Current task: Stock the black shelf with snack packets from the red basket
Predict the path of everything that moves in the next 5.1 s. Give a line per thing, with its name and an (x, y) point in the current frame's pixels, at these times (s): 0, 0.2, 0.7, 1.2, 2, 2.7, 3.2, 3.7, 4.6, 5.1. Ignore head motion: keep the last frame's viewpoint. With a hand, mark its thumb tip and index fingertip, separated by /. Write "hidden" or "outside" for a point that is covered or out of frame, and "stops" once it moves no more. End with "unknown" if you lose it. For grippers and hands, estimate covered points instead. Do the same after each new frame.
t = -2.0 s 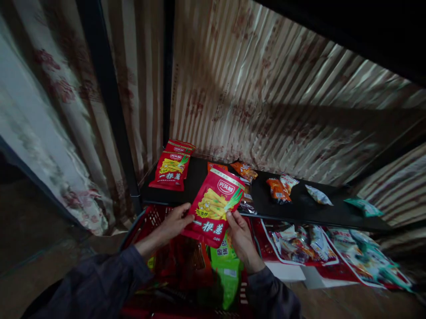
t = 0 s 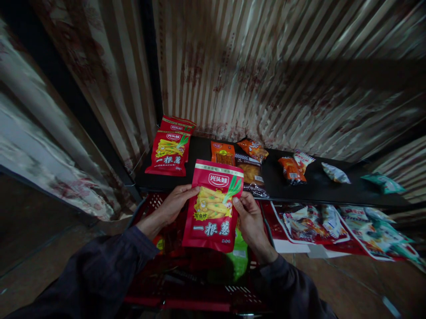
red snack packet with yellow sticks picture: (213, 206) (217, 204) (222, 200) (215, 189) (210, 175) (192, 194) (199, 190) (204, 184) (195, 197) (198, 200)
left hand: (205, 190)/(207, 191) (209, 199)/(211, 196) (213, 210)/(214, 207) (206, 193)/(205, 192) (204, 190)/(205, 182) (173, 162)/(175, 166) (177, 165)/(177, 163) (182, 168)/(181, 165) (175, 165)/(185, 167) (178, 169)/(193, 170)
right hand: (234, 199)/(235, 196) (238, 196)/(239, 194) (243, 194)/(245, 193) (232, 201)/(232, 197) (227, 203)/(230, 198) (219, 214)/(220, 205) (233, 206)/(234, 196) (238, 204)/(237, 194) (210, 248)/(197, 235) (196, 256)/(183, 243)

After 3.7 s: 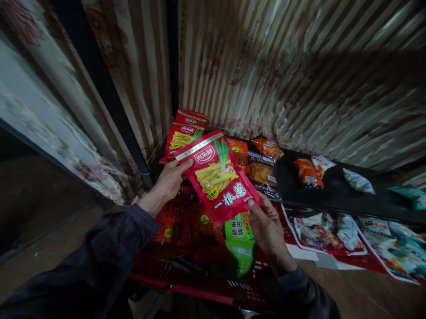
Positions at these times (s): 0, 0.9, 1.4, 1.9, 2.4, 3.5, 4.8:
red snack packet with yellow sticks picture: (217, 178) (207, 190) (209, 194) (208, 201) (219, 211) (215, 179) (222, 174)
left hand: (197, 161)/(195, 158) (190, 157)/(199, 160) (192, 161)/(206, 163) (200, 165)/(215, 168) (210, 178)/(224, 184) (197, 168)/(203, 165) (212, 182)/(216, 178)
right hand: (250, 202)/(250, 192) (220, 242)/(210, 227) (204, 248)/(193, 233) (244, 201)/(241, 189) (247, 199)/(243, 198) (239, 203)/(235, 199) (241, 202)/(241, 198)

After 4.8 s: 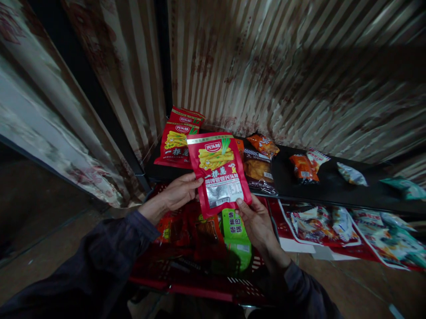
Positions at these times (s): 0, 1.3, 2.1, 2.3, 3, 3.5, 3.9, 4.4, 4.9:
red snack packet with yellow sticks picture: (218, 173) (219, 178) (251, 175) (249, 175) (224, 182) (202, 166) (174, 149) (171, 147) (171, 144)
left hand: (208, 181)/(212, 177) (209, 182)/(212, 178) (218, 198)/(228, 179) (219, 197)/(227, 180) (211, 188)/(212, 180) (189, 177)/(196, 166) (168, 164)/(171, 151) (168, 165)/(170, 153) (165, 166)/(171, 152)
right hand: (237, 200)/(238, 195) (222, 218)/(228, 195) (260, 206)/(260, 192) (265, 195)/(259, 185) (232, 204)/(232, 201) (206, 189)/(211, 189) (178, 166)/(184, 168) (176, 169)/(179, 170) (176, 149)/(174, 144)

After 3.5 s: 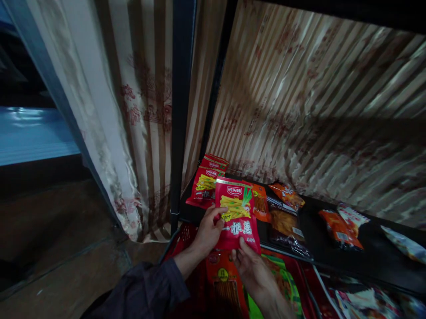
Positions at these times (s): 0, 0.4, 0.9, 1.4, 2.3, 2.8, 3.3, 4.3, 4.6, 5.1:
red snack packet with yellow sticks picture: (236, 214) (211, 193) (207, 191) (208, 188) (207, 191) (207, 191) (210, 187) (208, 193) stops
red snack packet with yellow sticks picture: hidden hidden hidden hidden hidden hidden hidden (192, 301) (221, 272) (246, 272)
left hand: (220, 221)/(227, 210) (201, 204)/(204, 192) (199, 205)/(202, 193) (197, 206)/(203, 193) (203, 210)/(204, 194) (203, 212)/(204, 196) (205, 213)/(208, 195) (190, 313)/(187, 306) (209, 252)/(209, 247) (240, 248)/(243, 248)
right hand: (239, 239)/(241, 238) (211, 208)/(215, 210) (208, 211)/(210, 211) (212, 193)/(209, 187) (201, 179)/(204, 172) (207, 190)/(209, 180) (214, 201)/(216, 187) (203, 301)/(208, 313) (232, 275)/(229, 278) (265, 276)/(252, 268)

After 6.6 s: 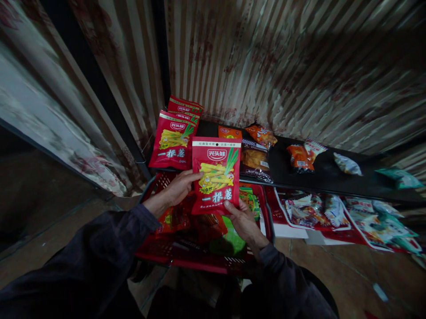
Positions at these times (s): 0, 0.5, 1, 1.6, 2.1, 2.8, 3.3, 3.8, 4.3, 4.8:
red snack packet with yellow sticks picture: (216, 175) (219, 171) (221, 170) (221, 168) (224, 166) (225, 158) (203, 160) (191, 156) (199, 174) (201, 158)
left hand: (207, 175)/(210, 172) (210, 188)/(214, 182) (211, 192)/(213, 183) (211, 195)/(215, 181) (212, 192)/(216, 179) (206, 177)/(200, 153) (196, 174)/(206, 156) (191, 161)/(199, 160) (193, 176)/(204, 177) (188, 166)/(198, 168)
right hand: (225, 203)/(224, 196) (228, 198)/(228, 193) (227, 199)/(229, 189) (226, 199)/(231, 188) (230, 197)/(233, 184) (223, 190)/(226, 180) (203, 198)/(203, 175) (192, 202)/(193, 181) (221, 146)/(221, 147) (222, 132)/(223, 133)

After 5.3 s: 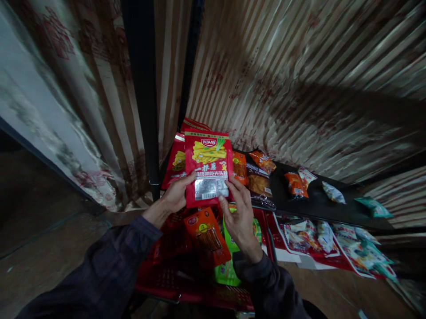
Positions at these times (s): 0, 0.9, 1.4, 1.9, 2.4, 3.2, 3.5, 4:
red snack packet with yellow sticks picture: (209, 169) (210, 167) (225, 161) (193, 166) (183, 172) (186, 173) stops
left hand: (198, 173)/(208, 172) (209, 180)/(217, 177) (213, 188)/(219, 174) (197, 187)/(200, 175) (187, 186)/(191, 172) (189, 180)/(189, 164) (189, 176)/(188, 162) (188, 174)/(186, 160)
right hand: (223, 197)/(225, 182) (204, 208)/(218, 184) (225, 192)/(227, 179) (204, 186)/(205, 184) unknown

